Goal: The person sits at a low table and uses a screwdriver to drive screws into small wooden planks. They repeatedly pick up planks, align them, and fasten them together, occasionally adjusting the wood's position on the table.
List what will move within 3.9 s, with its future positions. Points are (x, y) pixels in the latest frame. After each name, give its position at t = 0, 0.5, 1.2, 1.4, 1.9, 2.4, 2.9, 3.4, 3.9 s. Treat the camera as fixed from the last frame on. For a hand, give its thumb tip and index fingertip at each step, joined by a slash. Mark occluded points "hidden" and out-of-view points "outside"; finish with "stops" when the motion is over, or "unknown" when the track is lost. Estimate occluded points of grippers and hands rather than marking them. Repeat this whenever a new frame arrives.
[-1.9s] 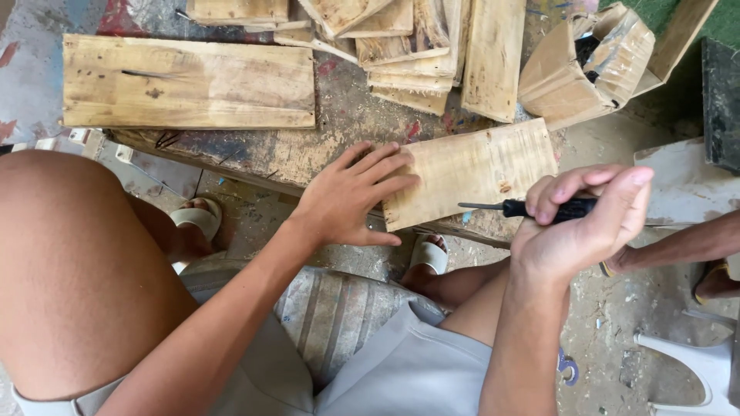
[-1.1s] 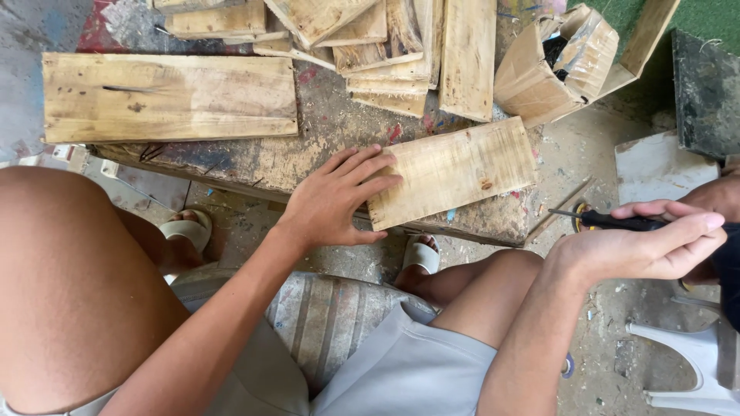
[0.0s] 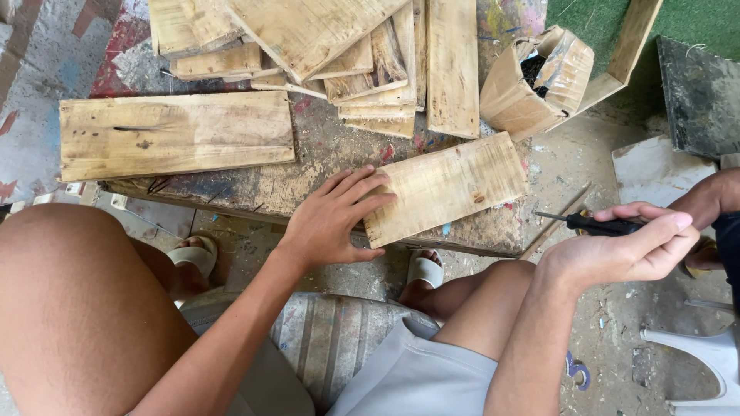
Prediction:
black-handled screwdriver: (590, 224) (591, 225) (599, 230) (601, 232) (600, 232) (590, 229) (447, 223) (377, 225) (369, 223)
short pale wooden plank: (443, 188) (440, 189) (403, 174) (405, 174) (405, 174) (435, 182) (428, 194) stops
left hand: (381, 254)/(395, 197) (378, 250)/(394, 189) (313, 155)/(300, 189) (313, 154)/(298, 191) (315, 154)/(303, 188) (378, 259)/(383, 211) (370, 267)/(360, 174) (368, 256)/(361, 171) (367, 256)/(360, 169)
right hand: (686, 223)/(640, 227) (686, 222)/(641, 226) (693, 227)/(647, 228) (694, 226)/(648, 229) (692, 227)/(647, 227) (684, 227)/(639, 230) (528, 186)/(493, 229) (415, 170)/(408, 215) (358, 180)/(366, 227)

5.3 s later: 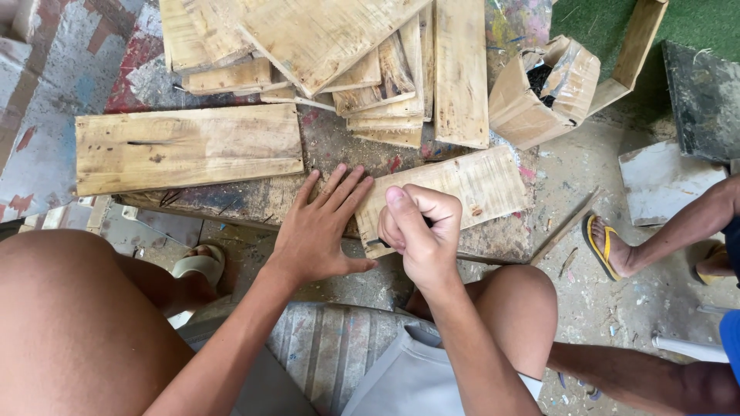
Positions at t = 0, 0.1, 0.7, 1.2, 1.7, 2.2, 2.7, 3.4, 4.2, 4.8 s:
black-handled screwdriver: (397, 235) (394, 235) (393, 237) (388, 227) (391, 230) (357, 237) (370, 235) (388, 233) (392, 184) (385, 180)
left hand: (377, 267)/(370, 181) (376, 267)/(371, 181) (376, 264)/(370, 179) (378, 261)/(372, 177) (376, 265)/(372, 176) (381, 267)/(373, 179) (378, 266)/(373, 179) (378, 264)/(372, 178) (381, 268)/(357, 167) (380, 268)/(352, 167)
right hand: (391, 187)/(395, 242) (391, 184)/(395, 240) (423, 184)/(414, 235) (363, 187)/(377, 239) (386, 247)/(417, 223) (345, 254)/(356, 228) (362, 248)/(394, 213) (365, 241)/(399, 212) (384, 177)/(396, 169) (374, 172)/(389, 164)

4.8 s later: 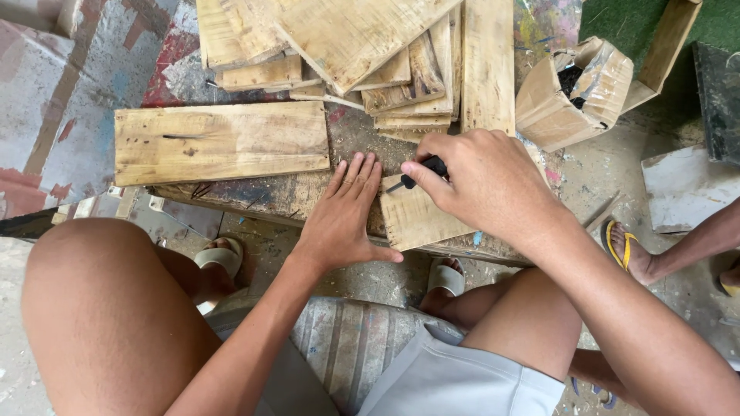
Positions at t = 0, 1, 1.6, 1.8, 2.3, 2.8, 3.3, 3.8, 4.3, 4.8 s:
black-handled screwdriver: (416, 176) (516, 129) (582, 103) (541, 123) (416, 167) (408, 163) (431, 133) (532, 84) (417, 161) (401, 175)
left hand: (404, 264)/(380, 163) (404, 267)/(379, 163) (407, 255)/(383, 195) (406, 254)/(383, 194) (406, 251)/(382, 161) stops
right hand: (407, 168)/(420, 161) (503, 119)/(516, 115) (575, 73)/(598, 76) (527, 112)/(547, 98) (399, 158)/(416, 151) (402, 155)/(410, 154) (421, 123)/(430, 128) (522, 62)/(538, 64) (402, 151)/(423, 155) (406, 191)/(412, 158)

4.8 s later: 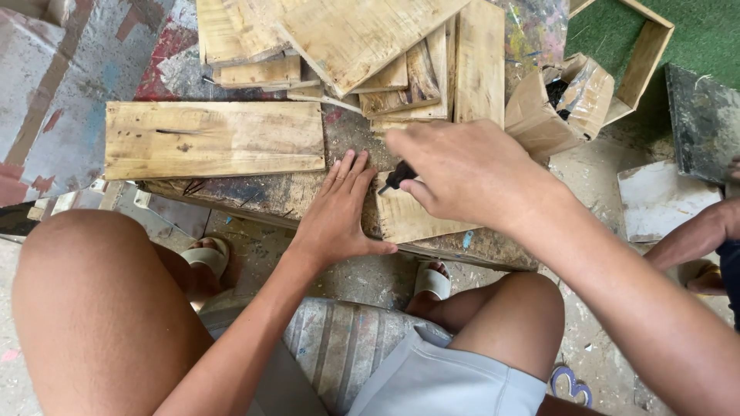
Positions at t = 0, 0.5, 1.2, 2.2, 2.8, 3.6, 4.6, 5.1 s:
black-handled screwdriver: (398, 177) (388, 170) (392, 172) hidden (390, 171) (390, 176) (387, 168) (387, 163)
right hand: (403, 193)/(409, 161) (394, 178)/(405, 159) (398, 180)/(411, 166) (394, 180)/(402, 192) (414, 185)/(380, 143) (415, 179)/(411, 169) (356, 181)/(401, 151) (363, 158)/(398, 160)

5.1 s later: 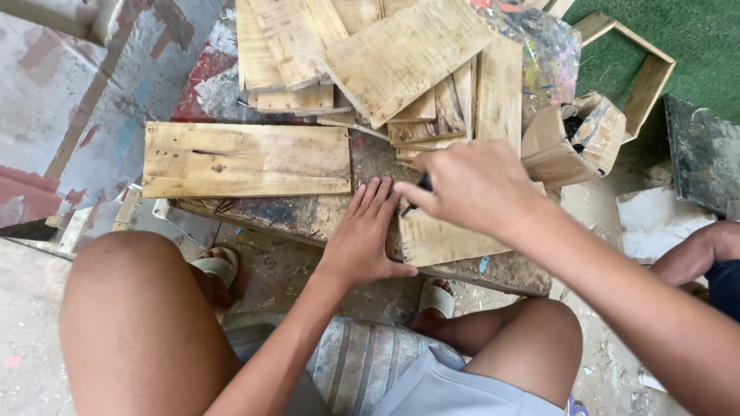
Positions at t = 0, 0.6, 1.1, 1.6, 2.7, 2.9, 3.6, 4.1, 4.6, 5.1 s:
black-handled screwdriver: (419, 192) (458, 194) (437, 200) (438, 198) (460, 252) (437, 278) (482, 284) (491, 288) (518, 297) (508, 297)
short pale wooden plank: (478, 223) (478, 223) (478, 223) (478, 223) (478, 223) (478, 223) (478, 223) (499, 221) (489, 226) (484, 236)
left hand: (418, 278)/(398, 193) (419, 275)/(397, 189) (419, 276)/(398, 189) (418, 276)/(397, 189) (416, 274)/(397, 186) (415, 272)/(398, 185) (442, 231)/(428, 175) (444, 228)/(441, 199) (428, 242)/(423, 203) (416, 259)/(414, 238)
right hand: (398, 187)/(428, 189) (464, 204)/(449, 190) (434, 206)/(437, 198) (440, 197)/(463, 192) (473, 271)/(476, 250) (452, 298)/(454, 278) (516, 297)/(506, 286) (531, 302)/(521, 291) (560, 313)/(546, 301) (547, 310)/(538, 299)

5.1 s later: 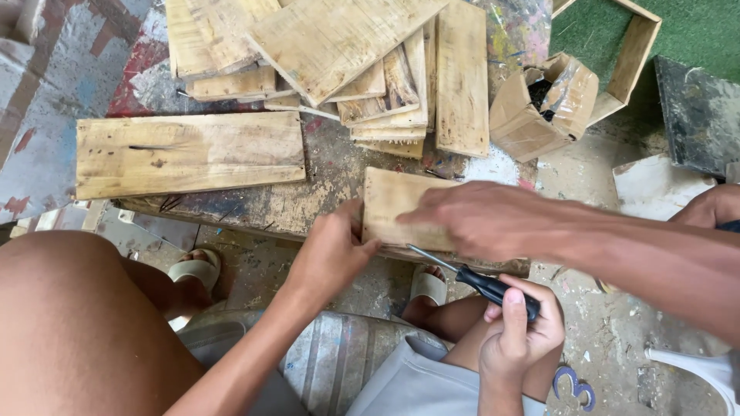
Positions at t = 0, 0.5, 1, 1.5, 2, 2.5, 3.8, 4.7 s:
black-handled screwdriver: (475, 280) (564, 279) (409, 158) (403, 159) (392, 151) (385, 147) (381, 151) (585, 201)
left hand: (377, 245)/(374, 223) (391, 261)/(380, 162) (393, 243)/(363, 163) (394, 239)/(364, 162) (392, 240)/(364, 162) (390, 239)/(362, 158) (393, 240)/(366, 159) (390, 257)/(372, 157)
right hand: (515, 291)/(507, 279) (607, 304)/(588, 305) (424, 121)/(421, 141) (417, 126)/(415, 149) (390, 142)/(395, 145) (393, 155)/(408, 127) (373, 179)/(377, 133) (604, 189)/(610, 192)

